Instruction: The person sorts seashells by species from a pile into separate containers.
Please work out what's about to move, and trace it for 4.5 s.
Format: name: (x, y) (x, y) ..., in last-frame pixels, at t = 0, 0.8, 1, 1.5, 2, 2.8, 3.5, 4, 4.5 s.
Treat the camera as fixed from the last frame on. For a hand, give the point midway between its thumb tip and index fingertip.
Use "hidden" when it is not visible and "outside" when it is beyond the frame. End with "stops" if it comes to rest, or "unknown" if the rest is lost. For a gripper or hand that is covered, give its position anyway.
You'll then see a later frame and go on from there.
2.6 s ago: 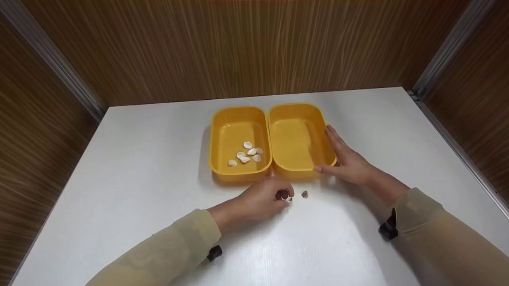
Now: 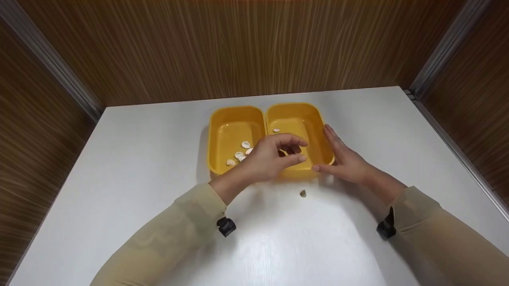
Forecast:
small brown seashell: (303, 193) (303, 193) (303, 193) (303, 193) (303, 193) (303, 197) (303, 202) stops
left hand: (311, 151) (307, 193) (307, 193) (308, 193) (309, 196) (308, 197) (307, 201) stops

